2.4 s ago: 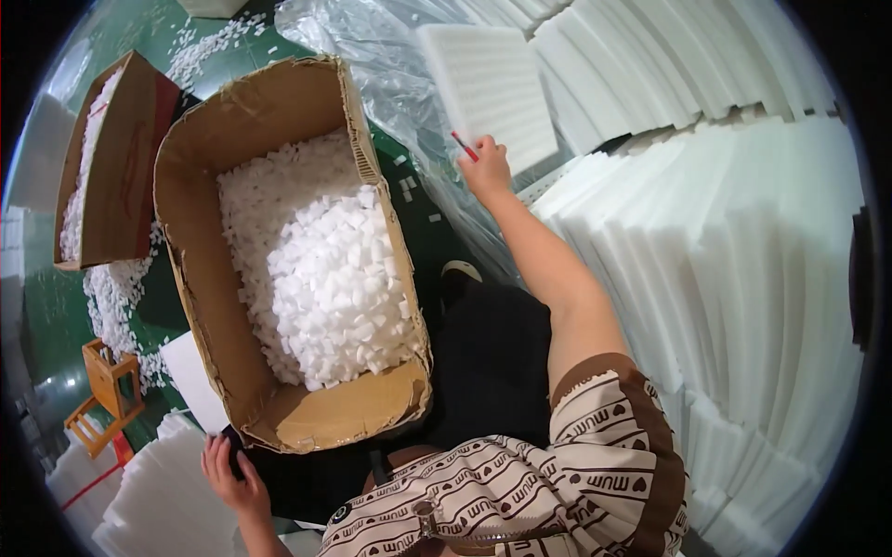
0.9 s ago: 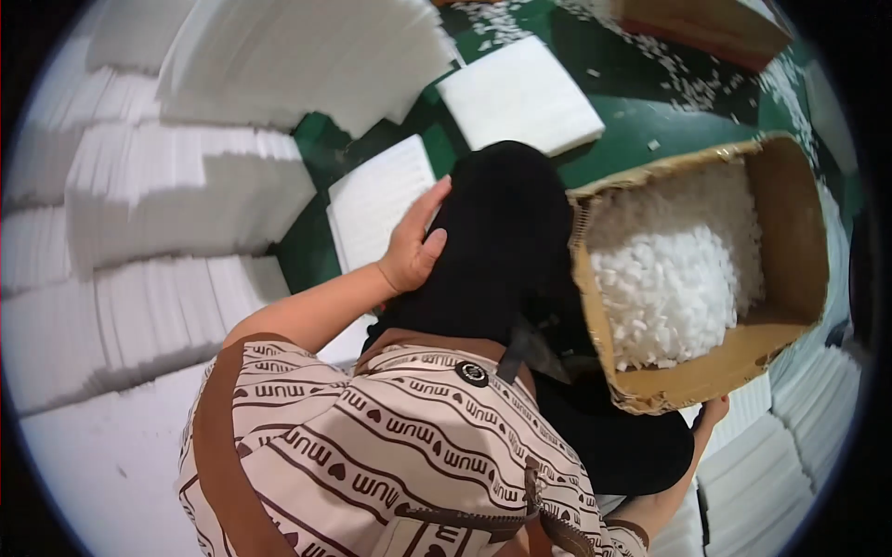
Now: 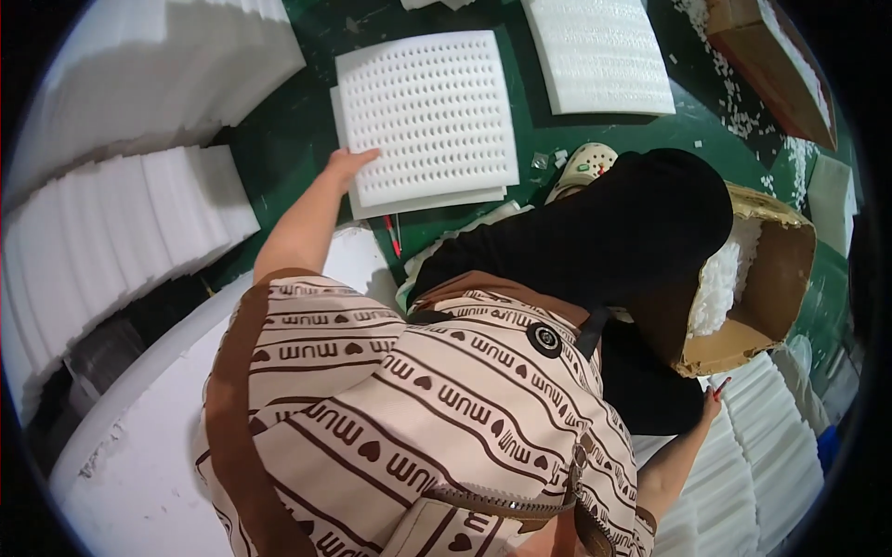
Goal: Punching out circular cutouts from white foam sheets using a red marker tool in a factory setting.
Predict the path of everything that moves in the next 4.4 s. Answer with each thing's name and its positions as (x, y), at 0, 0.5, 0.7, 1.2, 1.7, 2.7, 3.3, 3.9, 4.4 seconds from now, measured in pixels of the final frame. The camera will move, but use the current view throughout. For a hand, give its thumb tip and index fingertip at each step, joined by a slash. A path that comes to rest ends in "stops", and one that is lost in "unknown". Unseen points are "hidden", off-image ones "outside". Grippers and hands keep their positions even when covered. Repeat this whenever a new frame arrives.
red pen: (719, 389) (728, 397) (724, 410) (727, 406) (728, 407) (792, 211) (606, 109) (569, 95) (597, 100)
stack of perforated foam sheets: (426, 121) (406, 137) (415, 129) (452, 129) (474, 123) (514, 110) (559, 97) (523, 105) (520, 81)
left hand: (372, 166)/(351, 168) (352, 164)/(358, 171) (362, 152)/(371, 159) (398, 152)/(399, 152) (414, 123)/(424, 134) (463, 124)/(441, 101) (538, 94)/(522, 95) (510, 98)/(491, 92) (443, 72)/(473, 78)
right hand: (715, 385)/(710, 387) (719, 393)/(714, 395) (715, 406)/(710, 407) (720, 406)/(715, 408) (718, 406)/(713, 407) (788, 230)/(784, 193) (583, 113)/(584, 118) (553, 103)/(554, 113) (582, 99)/(564, 119)

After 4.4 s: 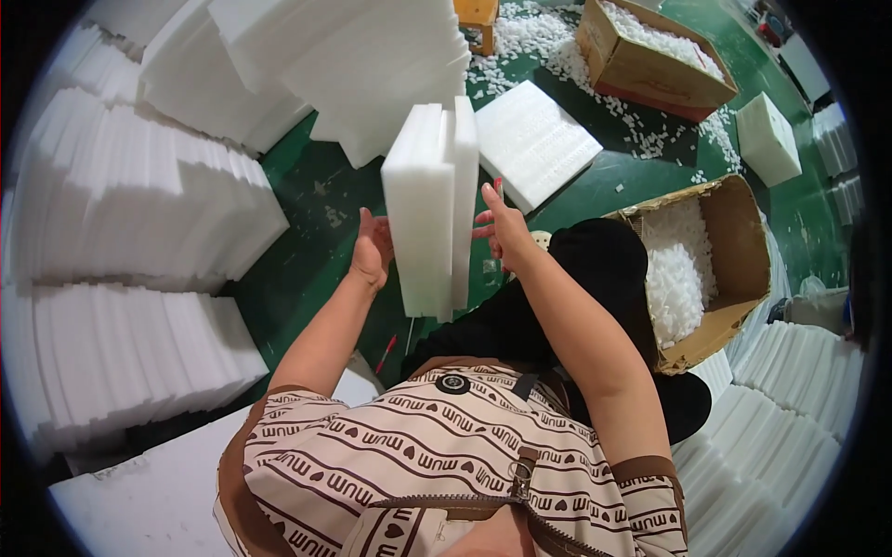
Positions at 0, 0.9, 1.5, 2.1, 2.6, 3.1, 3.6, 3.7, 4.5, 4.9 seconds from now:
red pen: (498, 192) (471, 226) (474, 222) (474, 207) (478, 205) (498, 213) (488, 223) (492, 220) (778, 312) (741, 374)
stack of perforated foam sheets: (432, 202) (432, 224) (439, 220) (434, 221) (422, 183) (427, 222) (439, 220) (447, 218) (799, 255) (805, 363)
left hand: (375, 213)/(403, 211) (405, 257)/(418, 259) (427, 268)/(425, 257) (408, 225)/(414, 231) (374, 213)/(400, 214) (416, 269)/(421, 263) (445, 270)/(446, 269) (447, 263)/(449, 261) (723, 257)/(762, 199) (780, 364)/(810, 362)
right hand: (484, 197)/(479, 219) (460, 242)/(473, 249) (460, 241)/(471, 239) (460, 227)/(468, 230) (470, 223)/(472, 236) (475, 227)/(488, 242) (463, 248)/(485, 251) (467, 246)/(485, 246) (768, 302)/(771, 275) (767, 399)/(769, 374)

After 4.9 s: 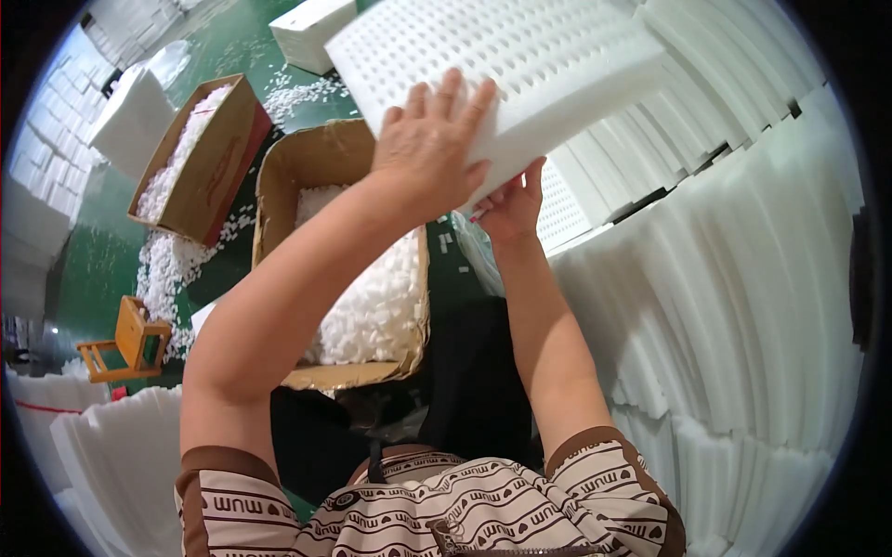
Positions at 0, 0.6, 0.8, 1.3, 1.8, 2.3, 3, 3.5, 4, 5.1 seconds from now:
red pen: (484, 210) (498, 240) (494, 243) (483, 250) (474, 255) (501, 228) (489, 157) (462, 188) (484, 197) (480, 157)
stack of perforated foam sheets: (495, 84) (522, 143) (523, 156) (516, 159) (509, 148) (486, 162) (501, 163) (507, 178) (516, 179) (536, 181)
left hand: (471, 154)/(482, 83) (516, 201)/(531, 170) (519, 226)/(536, 197) (526, 240)/(537, 221) (379, 248)/(397, 216) (290, 307)/(293, 281) (302, 312)/(305, 292) unknown
right hand: (541, 156)/(501, 154) (543, 212)/(524, 198) (541, 229)/(529, 214) (518, 241)/(507, 236) (465, 249)/(461, 249) (481, 233)/(479, 233) (461, 165)/(466, 164) (444, 193)/(444, 193) (461, 207)/(466, 208) (457, 170)/(459, 171)

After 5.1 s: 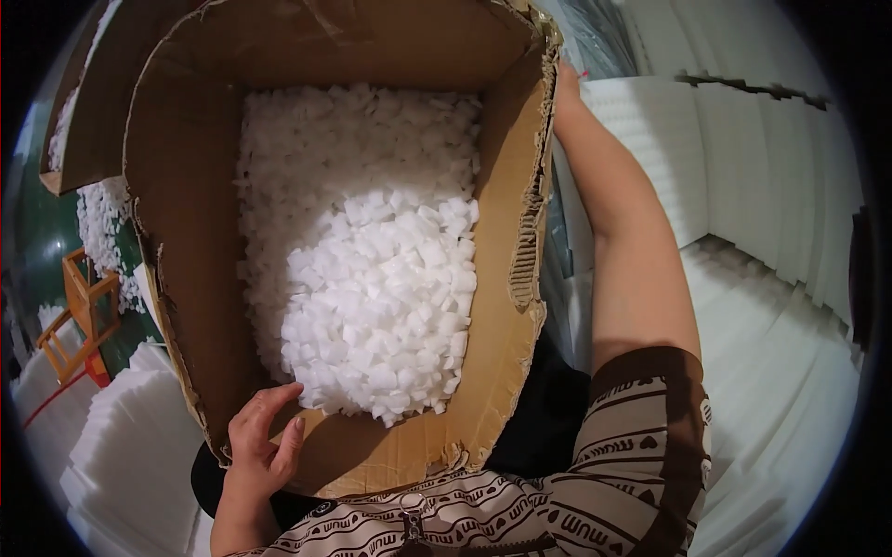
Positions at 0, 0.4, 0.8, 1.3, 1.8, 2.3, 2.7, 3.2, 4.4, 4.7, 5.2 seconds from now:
red pen: (580, 77) (587, 84) (601, 65) (624, 385) (335, 461) (367, 398) (363, 367) (335, 358) (373, 279) (393, 271) (361, 297)
stack of perforated foam sheets: (645, 150) (657, 159) (669, 218) stops
pre-cut white foam sheet: hidden hidden hidden (114, 528) (114, 528) (114, 528) (114, 528) (114, 528) (114, 528) (106, 513) (93, 482)
left hand: (300, 423)/(300, 390) (285, 427)/(283, 394) (191, 510)/(168, 502) (281, 497)/(266, 492) (260, 459)/(253, 455) (276, 470)/(272, 466) (252, 445)/(249, 440) (279, 416)/(277, 410) (209, 507)/(204, 505) (119, 517)/(113, 523) (120, 491)/(113, 493)
right hand: (538, 81)/(539, 81) (535, 82)/(534, 84) (603, 81)/(599, 85) (447, 398)/(391, 362) (315, 464)/(305, 449) (342, 407)/(341, 393) (339, 372)/(336, 360) (335, 373)/(326, 359) (377, 296)/(383, 291) (397, 288)/(395, 275) (369, 312)/(370, 297)

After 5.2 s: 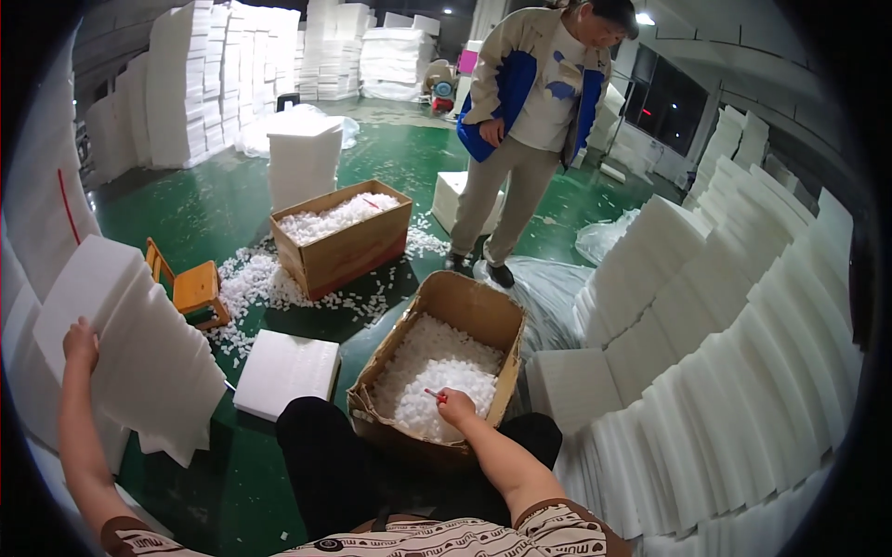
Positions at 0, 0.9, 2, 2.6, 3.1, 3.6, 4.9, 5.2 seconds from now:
red pen: (438, 395) (478, 368) (570, 359) (494, 383) (493, 359) (503, 369) (517, 361) (516, 369)
pre-cut white foam sheet: (86, 297) (291, 305) (449, 334) (438, 302) (468, 327) (466, 339) stops
left hand: (89, 340)/(81, 327) (232, 286)/(241, 267) (333, 352)/(346, 346) (401, 368)/(401, 355) (433, 361)/(436, 358) (432, 368)/(435, 375) stops
right hand: (439, 402)/(439, 401) (457, 362)/(468, 342) (550, 352)/(537, 349) (485, 379)/(471, 397) (499, 337)/(480, 361) (494, 353)/(492, 374) (511, 346)/(510, 365) (500, 356)/(499, 373)

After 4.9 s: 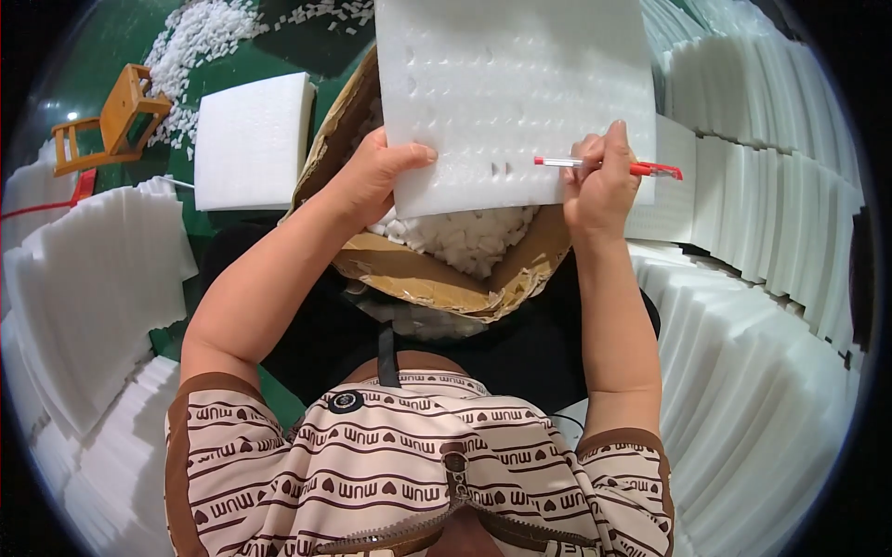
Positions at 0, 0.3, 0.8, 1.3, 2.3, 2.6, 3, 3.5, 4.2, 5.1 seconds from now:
red pen: (609, 166) (603, 179) (607, 179) (604, 180) (594, 163) (609, 158) (600, 153) (563, 159) (572, 149) (533, 164)
left hand: (433, 156)/(440, 135) (431, 154)/(440, 134) (428, 160)/(436, 140) (427, 159)/(434, 139) (430, 167)/(435, 140) (430, 165)/(438, 141) (431, 161)/(442, 144) (435, 168)/(447, 149) (436, 162)/(448, 144) (449, 183)/(464, 152)
right hand: (604, 127)/(593, 167) (578, 140)/(568, 171) (591, 141)/(581, 174) (582, 137)/(569, 173) (576, 123)/(566, 156) (574, 125)/(565, 149) (576, 118)/(566, 148) (527, 126)/(525, 154) (549, 116)/(540, 151) (494, 124)/(493, 155)

